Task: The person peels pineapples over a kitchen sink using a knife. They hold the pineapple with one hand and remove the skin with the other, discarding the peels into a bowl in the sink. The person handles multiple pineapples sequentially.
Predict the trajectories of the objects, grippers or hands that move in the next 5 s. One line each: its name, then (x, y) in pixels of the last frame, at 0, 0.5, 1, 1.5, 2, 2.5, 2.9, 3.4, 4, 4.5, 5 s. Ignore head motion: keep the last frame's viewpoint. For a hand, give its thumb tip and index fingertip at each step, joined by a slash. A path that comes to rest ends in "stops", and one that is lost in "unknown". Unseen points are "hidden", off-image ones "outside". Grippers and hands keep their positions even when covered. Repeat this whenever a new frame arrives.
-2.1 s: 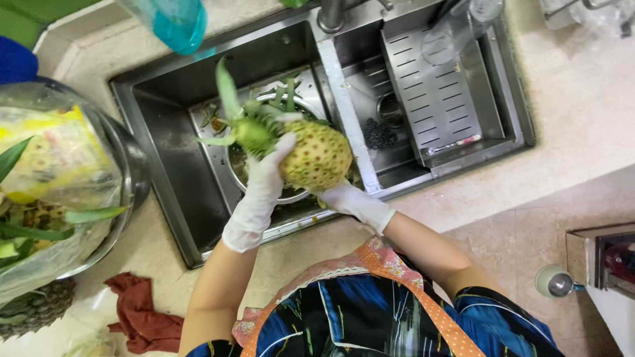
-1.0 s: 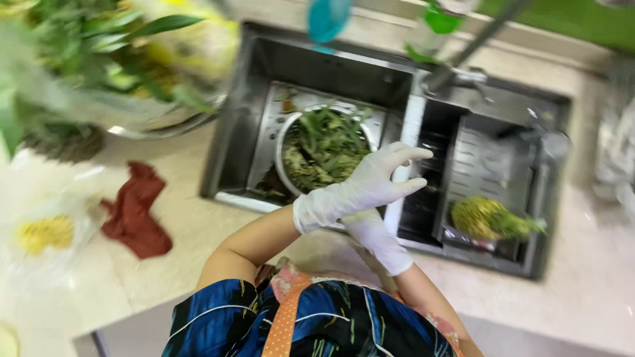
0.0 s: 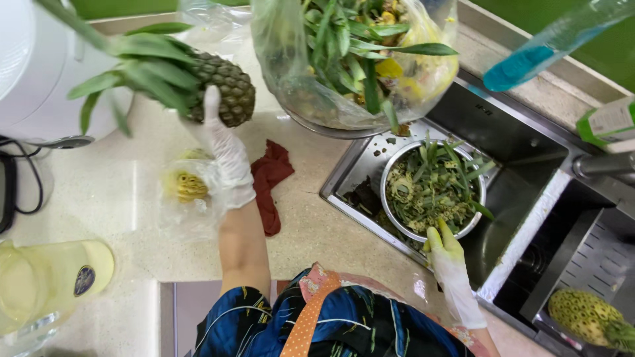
pineapple with full leafy crown: (216, 89) (309, 181) (339, 149) (349, 146) (352, 138) (350, 149) (343, 158) (340, 165) (337, 166) (335, 164) (341, 147)
knife with dark blade and yellow handle: hidden (382, 157) (351, 154) (364, 177) (333, 165) (327, 153) (324, 161) (334, 172) (348, 194) (346, 193) (331, 183)
left hand: (214, 94)/(182, 87) (279, 162)/(304, 160) (340, 180)/(315, 141) (344, 178)/(336, 129) (344, 139)/(347, 137) (350, 171)/(330, 146) (347, 187)/(321, 150) (341, 193)/(316, 153) (340, 192)/(318, 153) (336, 192)/(318, 148) (329, 147)/(326, 141)
right hand: (429, 229)/(437, 217) (376, 176)/(381, 164) (352, 178)/(354, 180) (364, 182)/(374, 175) (359, 208)/(368, 204) (357, 196)/(358, 192) (354, 201)/(357, 198) (350, 206)/(361, 206) (351, 197)/(360, 196) (347, 190)/(354, 188) (355, 221)/(366, 220)

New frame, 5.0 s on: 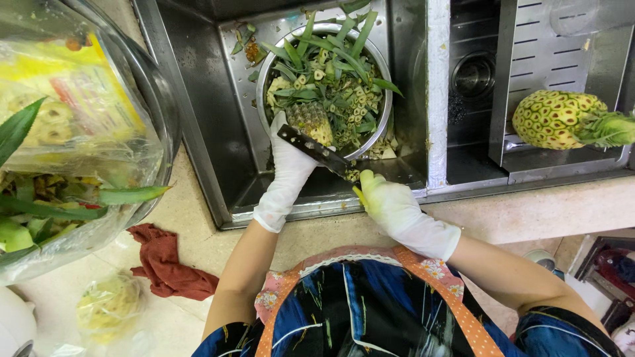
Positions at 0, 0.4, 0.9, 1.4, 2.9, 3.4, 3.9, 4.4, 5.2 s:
knife with dark blade and yellow handle: (319, 153) (317, 144) (326, 134) (338, 135) (335, 137) (337, 128) (331, 148) (328, 134) (356, 147)
left hand: (299, 121)/(299, 104) (334, 147)/(289, 110) (330, 151)/(285, 111) (323, 147)/(274, 114) (331, 149)/(289, 109) (322, 143)/(274, 112) (347, 138)/(320, 111) (340, 144)/(298, 104) (333, 150)/(293, 108)
right hand: (356, 190)/(369, 186) (353, 183)/(364, 173) (347, 161)/(359, 154) (336, 137)/(347, 130) (340, 143)/(351, 137) (338, 133)/(348, 123) (367, 186)/(381, 180) (361, 169)/(372, 159) (361, 151)/(371, 142)

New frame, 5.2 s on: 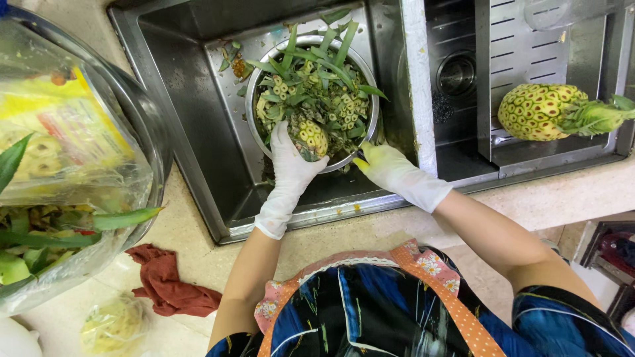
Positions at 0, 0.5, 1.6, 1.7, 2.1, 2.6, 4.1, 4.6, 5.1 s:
pineapple with full leafy crown: (308, 137) (304, 136) (315, 130) (313, 133) (308, 138) (299, 132) (303, 129) (304, 117) (307, 114)
knife with dark blade and yellow handle: (349, 153) (342, 149) (317, 134) (324, 142) (346, 155) (333, 140) (335, 135) (318, 143) (320, 133)
left hand: (326, 157)/(284, 119) (319, 157)/(279, 119) (329, 153)/(286, 116) (329, 153)/(286, 116) (327, 156)/(285, 118) (318, 149)/(272, 120) (325, 147)/(274, 115) (323, 127)/(297, 109) (326, 138)/(279, 106)
right hand: (355, 156)/(364, 147) (340, 148)/(353, 140) (344, 163)/(356, 157) (354, 173)/(363, 161) (354, 164)/(364, 154) (332, 139)/(343, 133) (333, 133)/(344, 123) (355, 180)/(368, 173) (354, 164)/(360, 148)

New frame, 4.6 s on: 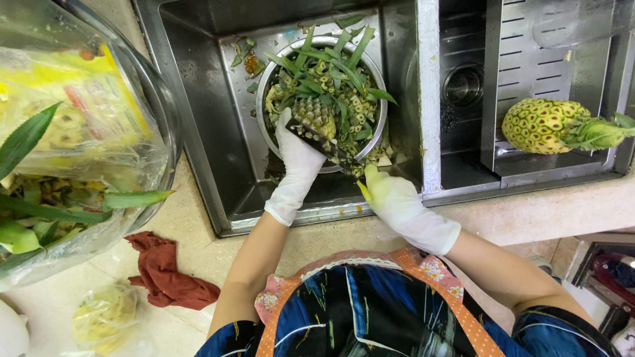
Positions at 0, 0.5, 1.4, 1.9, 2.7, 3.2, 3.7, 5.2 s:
pineapple with full leafy crown: (314, 120) (316, 117) (314, 120) (314, 134) (309, 137) (309, 139) (310, 140) (314, 144)
knife with dark blade and yellow handle: (325, 147) (328, 138) (344, 134) (346, 149) (318, 150) (331, 146) (338, 146) (344, 152)
left hand: (331, 132)/(307, 113) (333, 142)/(290, 108) (331, 142)/(291, 108) (336, 161)/(288, 113) (333, 157)/(300, 122) (327, 163)/(288, 123) (327, 168)/(291, 123) (328, 174)/(296, 126)
right hand: (360, 186)/(373, 180) (359, 170)/(366, 155) (346, 138)/(356, 127) (345, 149)/(357, 138) (356, 186)/(363, 175) (348, 166)/(357, 158) (337, 146)/(346, 138) (344, 152)/(353, 143)

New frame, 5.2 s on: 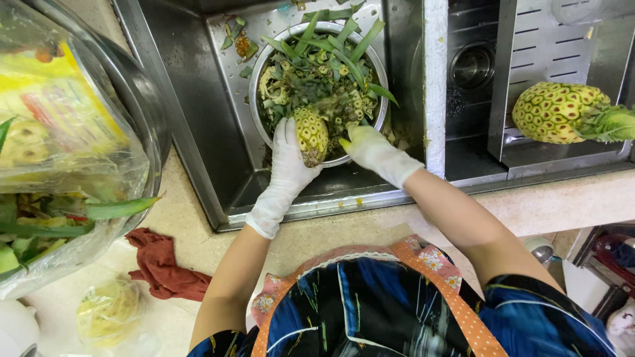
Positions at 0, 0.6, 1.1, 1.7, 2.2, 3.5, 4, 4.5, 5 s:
pineapple with full leafy crown: (309, 135) (304, 156) (314, 160) (321, 153) (326, 150) (320, 154) (317, 153) (326, 156) (326, 168)
knife with dark blade and yellow handle: (341, 141) (363, 165) (365, 147) (348, 126) hidden (317, 95) (318, 104) (313, 97) (331, 102)
left hand: (324, 165)/(289, 117) (319, 132)/(314, 134) (311, 134)/(317, 132) (303, 129)/(323, 124) (303, 127)/(322, 125) (305, 128)/(321, 127) (285, 128)/(315, 123) (299, 126)/(316, 125) (298, 136)/(328, 133)
right hand: (340, 141)/(350, 131) (365, 166)/(367, 151) (377, 162)/(375, 150) (351, 143)/(359, 131) (355, 142)/(356, 130) (353, 136)/(355, 126) (345, 145)/(352, 132) (359, 140)/(360, 131) (355, 140)/(359, 130)

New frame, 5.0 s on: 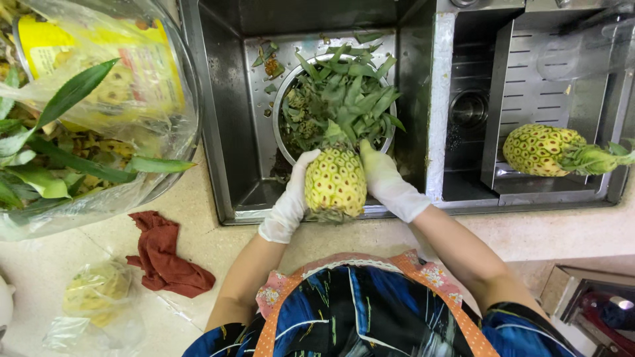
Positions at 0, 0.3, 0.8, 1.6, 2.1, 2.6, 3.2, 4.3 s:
pineapple with full leafy crown: (334, 182) (317, 174) (321, 191) (325, 171) (315, 176) (316, 178) (324, 178) (312, 175)
knife with dark blade and yellow handle: (345, 127) (355, 130) (337, 107) (336, 158) (320, 152) (328, 160) (334, 165) (332, 171)
left hand: (313, 149)/(339, 152) (302, 142)/(322, 145) (325, 149)/(339, 160) (315, 156)/(325, 136) (318, 168)/(326, 154) (325, 175)/(325, 139) (311, 160)/(326, 151) (309, 164)/(313, 136)
right hand: (360, 164)/(364, 155) (375, 172)/(382, 162) (374, 149)/(373, 152) (381, 194)/(390, 176) (361, 180)/(366, 148) (366, 186)/(373, 157) (378, 197)/(383, 157) (375, 195)/(380, 160)

